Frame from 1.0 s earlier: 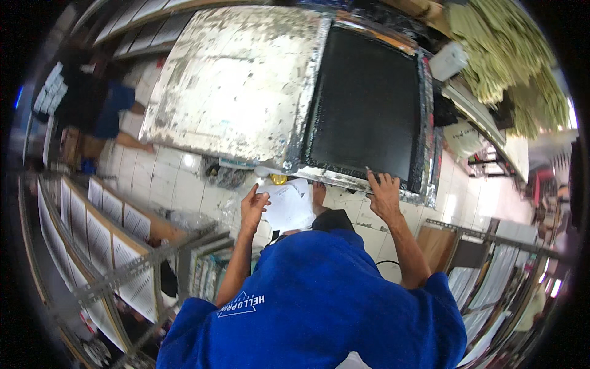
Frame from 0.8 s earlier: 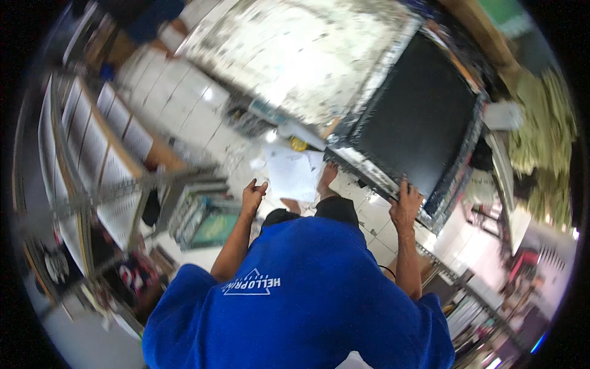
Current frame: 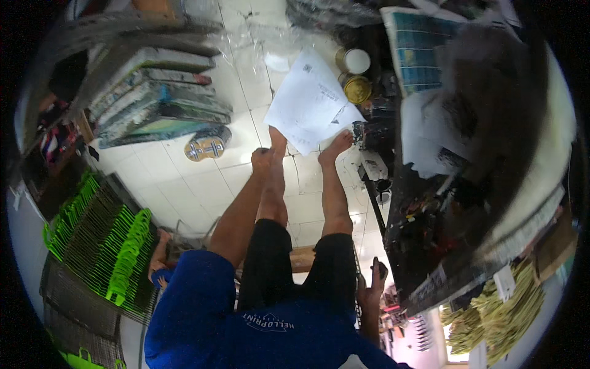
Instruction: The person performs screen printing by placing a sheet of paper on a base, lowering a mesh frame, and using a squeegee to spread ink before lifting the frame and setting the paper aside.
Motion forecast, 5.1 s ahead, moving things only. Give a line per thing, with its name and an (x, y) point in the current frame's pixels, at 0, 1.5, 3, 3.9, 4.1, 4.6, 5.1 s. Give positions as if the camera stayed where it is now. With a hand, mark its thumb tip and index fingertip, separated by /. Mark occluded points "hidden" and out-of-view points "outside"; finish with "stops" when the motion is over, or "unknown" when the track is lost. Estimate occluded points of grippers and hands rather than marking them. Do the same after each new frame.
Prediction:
white printed paper sheet: (311, 101) (159, 212) (422, 110) (483, 173) (470, 178) (490, 179) (495, 210)
screen printing frame with black mesh: (489, 247) (489, 247) (511, 309) (526, 315) (528, 317) stops
left hand: (273, 147)/(267, 149) (209, 204)/(222, 193) unknown
right hand: (360, 275)/(376, 259) (360, 253)/(373, 239) (459, 359)/(475, 363) outside unknown

